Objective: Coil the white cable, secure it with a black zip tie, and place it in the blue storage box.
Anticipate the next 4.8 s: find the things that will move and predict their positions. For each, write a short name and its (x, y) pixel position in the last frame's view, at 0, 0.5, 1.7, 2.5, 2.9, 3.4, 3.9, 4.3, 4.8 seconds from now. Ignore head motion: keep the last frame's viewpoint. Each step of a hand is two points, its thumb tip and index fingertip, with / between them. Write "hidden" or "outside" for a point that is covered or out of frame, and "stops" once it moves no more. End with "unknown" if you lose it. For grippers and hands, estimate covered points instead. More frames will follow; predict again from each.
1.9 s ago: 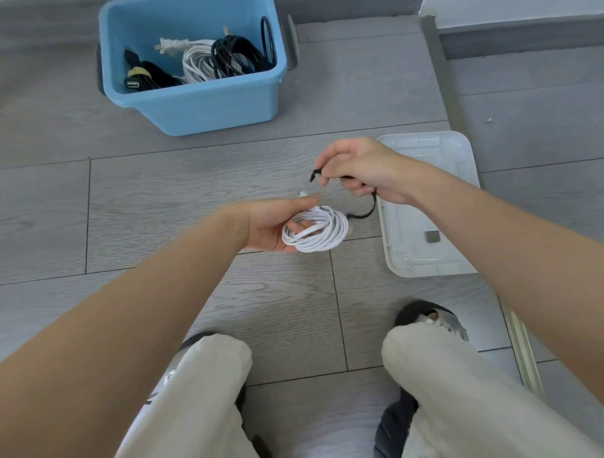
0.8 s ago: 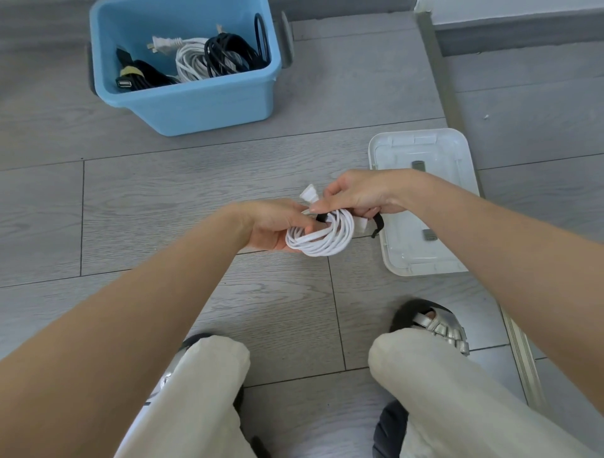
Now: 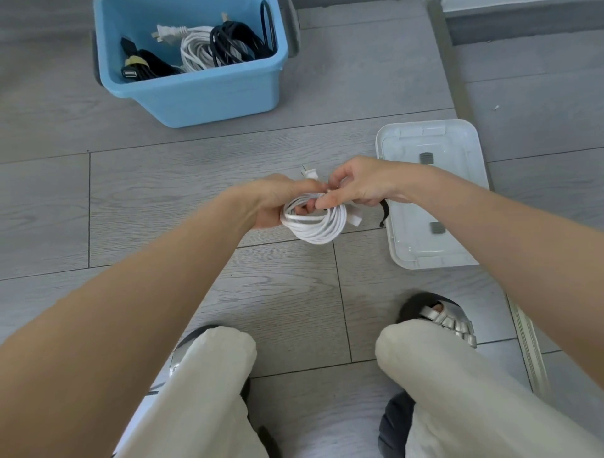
coiled white cable: (315, 219) (312, 217) (324, 153) (316, 181) (316, 176) (331, 160) (323, 142) (307, 140) (295, 141)
black cable tie strap: (383, 209) (336, 190) (322, 150) (317, 167) (311, 139) (329, 134) (319, 118) (298, 122) (294, 116)
left hand: (330, 193)/(325, 202) (328, 197)/(321, 202) (320, 139)/(319, 132) (314, 171)/(318, 167) (313, 163)/(319, 161) (320, 150)/(330, 153) (307, 125)/(320, 123) (292, 124)/(300, 129) (292, 128)/(296, 127)
right hand: (310, 208)/(323, 202) (334, 189)/(342, 189) (357, 144)/(361, 138) (309, 178)/(311, 160) (302, 153)/(304, 147) (319, 122)/(334, 127) (309, 132)/(310, 132) (299, 102)/(298, 113) (298, 132)/(282, 103)

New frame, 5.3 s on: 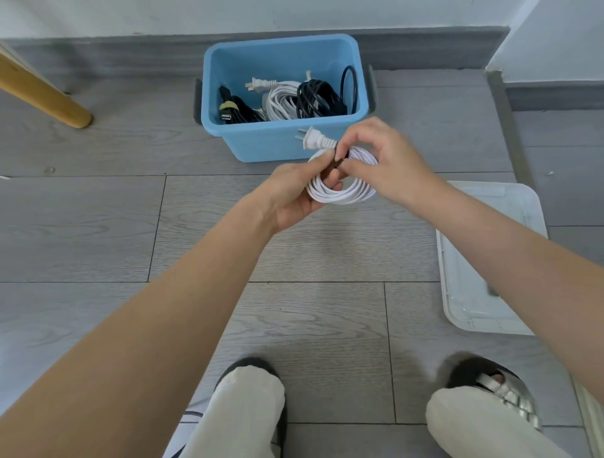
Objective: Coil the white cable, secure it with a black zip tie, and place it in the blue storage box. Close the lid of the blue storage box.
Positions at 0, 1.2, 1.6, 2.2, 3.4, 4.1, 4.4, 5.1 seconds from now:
coiled white cable: (342, 177) (260, 113) (277, 100) (277, 100) hidden hidden hidden hidden
black cable tie strap: (338, 159) (255, 92) (273, 86) (273, 86) hidden hidden hidden hidden
white plastic box lid: (494, 257) (494, 257) (494, 257) (505, 260) (274, 84) (279, 70) (277, 71) (280, 75)
left hand: (335, 156)/(344, 164) (250, 95)/(254, 100) (245, 117)/(266, 114) (396, 205)/(403, 213) (199, 55)/(201, 66) (294, 132)/(299, 79) (294, 130)/(300, 78) (305, 150)/(319, 70)
right hand: (338, 161)/(334, 156) (277, 121)/(272, 99) (330, 81)/(320, 83) (450, 251)/(438, 245) (355, 109)/(375, 85) (361, 99)/(371, 96) (332, 91)/(335, 83) (344, 95)/(359, 90)

